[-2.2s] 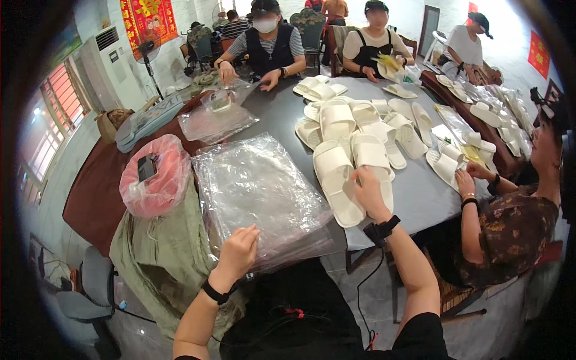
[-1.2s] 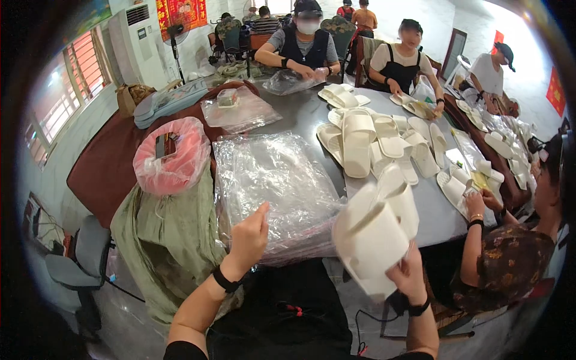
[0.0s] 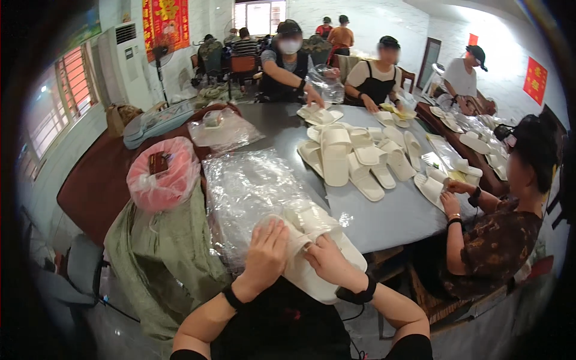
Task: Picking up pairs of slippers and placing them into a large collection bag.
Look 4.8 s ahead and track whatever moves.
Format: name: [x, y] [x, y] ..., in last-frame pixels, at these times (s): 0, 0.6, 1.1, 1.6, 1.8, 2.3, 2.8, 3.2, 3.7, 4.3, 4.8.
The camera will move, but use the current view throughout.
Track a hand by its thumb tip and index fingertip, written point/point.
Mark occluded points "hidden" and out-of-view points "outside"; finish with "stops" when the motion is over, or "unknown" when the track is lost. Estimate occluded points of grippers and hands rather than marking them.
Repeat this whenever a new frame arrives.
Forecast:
pair of white slippers: [311, 247] [266, 204] [270, 209] [270, 209] [270, 209] [270, 209] [270, 209] [272, 209] [270, 205] [261, 209] [262, 214]
clear plastic bag: [265, 207] [258, 206] [263, 213] [270, 216] [270, 216] [270, 216] [270, 216] [271, 218] [269, 216] [261, 212] [262, 214]
left hand: [282, 246]/[284, 229] [280, 259]/[285, 239] [246, 272]/[257, 249] [255, 263]/[264, 252] [253, 267]/[263, 255] [252, 267]/[262, 254] [240, 262]/[242, 247] [248, 246]/[245, 249] [229, 240]/[234, 240] [223, 239]/[223, 240] [232, 249]/[249, 245]
right hand: [306, 255]/[304, 249] [264, 213]/[264, 205] [304, 276]/[294, 265] outside outside outside [329, 226]/[330, 211] [324, 228]/[326, 227] [327, 219]/[327, 215] [312, 224]/[310, 222] [298, 245]/[305, 244]

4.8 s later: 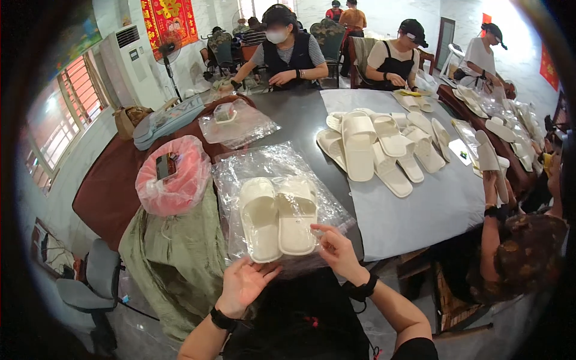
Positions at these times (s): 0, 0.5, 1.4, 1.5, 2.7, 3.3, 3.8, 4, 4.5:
pair of white slippers: [279, 216] [264, 226] [198, 280] [193, 284] [174, 271] hidden hidden hidden hidden
clear plastic bag: [279, 216] [264, 226] [198, 280] [193, 284] [174, 271] hidden hidden hidden hidden
left hand: [248, 255]/[266, 249] [248, 255]/[254, 247] [175, 314]/[177, 304] [180, 309]/[176, 299] [174, 289]/[171, 286] [185, 267]/[184, 265] [169, 305]/[167, 305] [180, 286]/[177, 288] [231, 269]/[231, 248]
right hand: [319, 249]/[327, 248] [308, 277]/[302, 250] [242, 303]/[245, 298] [241, 305]/[244, 301] [251, 323]/[255, 318] [256, 326]/[257, 320] [258, 318]/[254, 316] [253, 276]/[217, 253] [397, 142]/[407, 111]

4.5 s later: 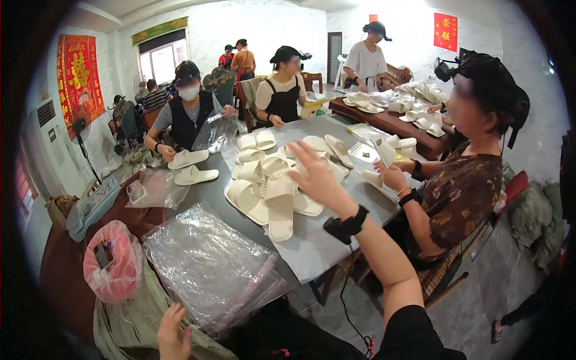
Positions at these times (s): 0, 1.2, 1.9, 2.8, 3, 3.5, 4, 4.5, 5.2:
pair of white slippers: [286, 203] [286, 211] [309, 222] [311, 220] [323, 222] [318, 219] [319, 222] [328, 216] [338, 211]
left hand: [192, 331]/[184, 312] [240, 314]/[236, 295] [241, 315]/[235, 296] [236, 312]/[231, 294] [235, 310]/[231, 292] [231, 310]/[229, 292] [237, 313]/[233, 294] [240, 310]/[235, 292] [234, 302]/[231, 284]
right hand: [289, 175]/[291, 145] [275, 219]/[282, 210] [311, 230]/[307, 230] [332, 225]/[338, 207] [335, 210]/[340, 192] [390, 227]/[405, 208] [315, 244]/[325, 226] [327, 216]/[327, 213] [342, 211]/[341, 209]

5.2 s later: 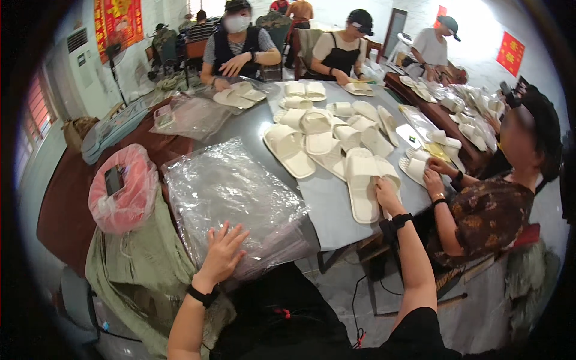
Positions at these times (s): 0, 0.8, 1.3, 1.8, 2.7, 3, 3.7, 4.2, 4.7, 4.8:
pair of white slippers: [372, 184] [359, 195] [326, 220] [293, 260] [262, 200] [260, 199] [261, 199] [262, 205] [261, 206] [250, 207]
clear plastic bag: [234, 205] [233, 204] [228, 194] [227, 197] [243, 209] [244, 210] [254, 211] [257, 211] [259, 209] [250, 210]
left hand: [245, 253]/[247, 232] [229, 247]/[237, 232] [230, 239]/[236, 216] [235, 249]/[238, 218] [261, 266]/[292, 244] [252, 273]/[282, 259] [243, 266]/[256, 254] [226, 253]/[227, 253] [260, 261]/[249, 225] [259, 259]/[237, 220]
right hand: [376, 186]/[375, 183] [368, 204]/[363, 194] [350, 240]/[340, 226] [304, 275]/[297, 270] [261, 217]/[260, 210] [254, 207]/[256, 191] [341, 223]/[322, 211] [319, 222]/[318, 220] [304, 204]/[298, 202] [290, 205]/[281, 202]

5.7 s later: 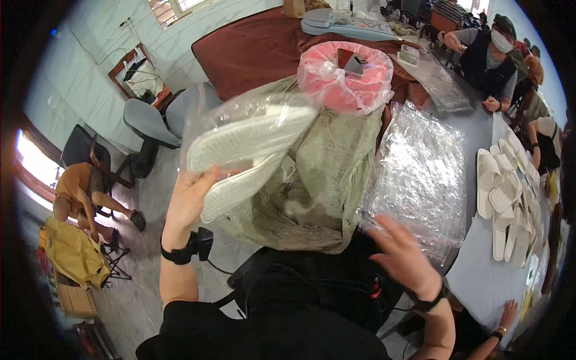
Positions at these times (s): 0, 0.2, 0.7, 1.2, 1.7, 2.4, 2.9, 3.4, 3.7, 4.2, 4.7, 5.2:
pair of white slippers: [248, 157] [249, 177] [271, 202] [246, 141] hidden hidden hidden hidden hidden hidden hidden hidden
clear plastic bag: [248, 153] [249, 174] [272, 200] [245, 141] hidden hidden hidden hidden hidden hidden hidden hidden
pair of white slippers: [495, 187] [495, 187] [495, 187] [495, 187] [495, 187] [484, 182] [479, 181] [492, 205] [490, 256] [480, 268] [485, 268] [485, 268]
left hand: [215, 166]/[231, 166] [235, 181]/[243, 183] [261, 196]/[269, 197] [269, 152]/[267, 147] [283, 160]/[280, 154] [321, 174]/[315, 170] [383, 210]/[401, 196] [390, 225]/[405, 204] [392, 223]/[404, 200] [381, 243]/[401, 210] [374, 237]/[405, 216] [379, 222]/[393, 219]
right hand: [376, 260]/[372, 228] [333, 255]/[318, 233] [334, 268]/[338, 266] [303, 266]/[308, 262] [358, 254]/[353, 234] [480, 179]/[481, 178] [483, 171]/[484, 170] [496, 198]/[495, 195] [488, 256]/[491, 248] [472, 275]/[475, 267] [459, 281]/[469, 267] [415, 265]/[426, 245]

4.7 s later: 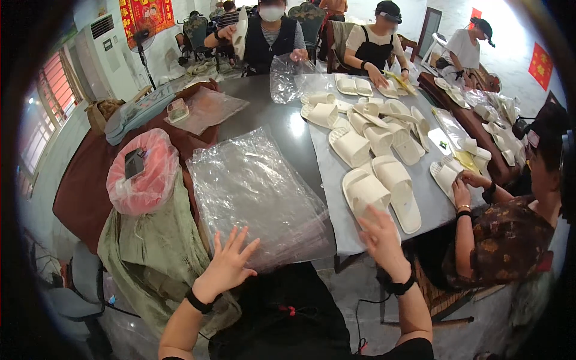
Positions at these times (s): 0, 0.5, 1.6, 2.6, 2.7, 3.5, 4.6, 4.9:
pair of white slippers: [382, 198] [382, 198] [377, 199] [351, 227] [357, 237] [354, 209] [356, 225] [362, 236]
clear plastic bag: [256, 198] [256, 198] [256, 198] [250, 192] [250, 193] [247, 173] [260, 186] [258, 191]
left hand: [255, 275]/[259, 241] [247, 262]/[254, 250] [255, 247]/[267, 222] [244, 246]/[254, 222] [248, 248]/[255, 217] [206, 230]/[200, 212] [275, 243]/[279, 223] [255, 242]/[256, 222]
right hand: [366, 235]/[361, 219] [314, 260]/[304, 241] [378, 205]/[375, 200] [360, 252]/[364, 248] [364, 257]/[363, 246] [371, 242]/[366, 224] [374, 246]/[365, 235] [379, 255]/[373, 240]

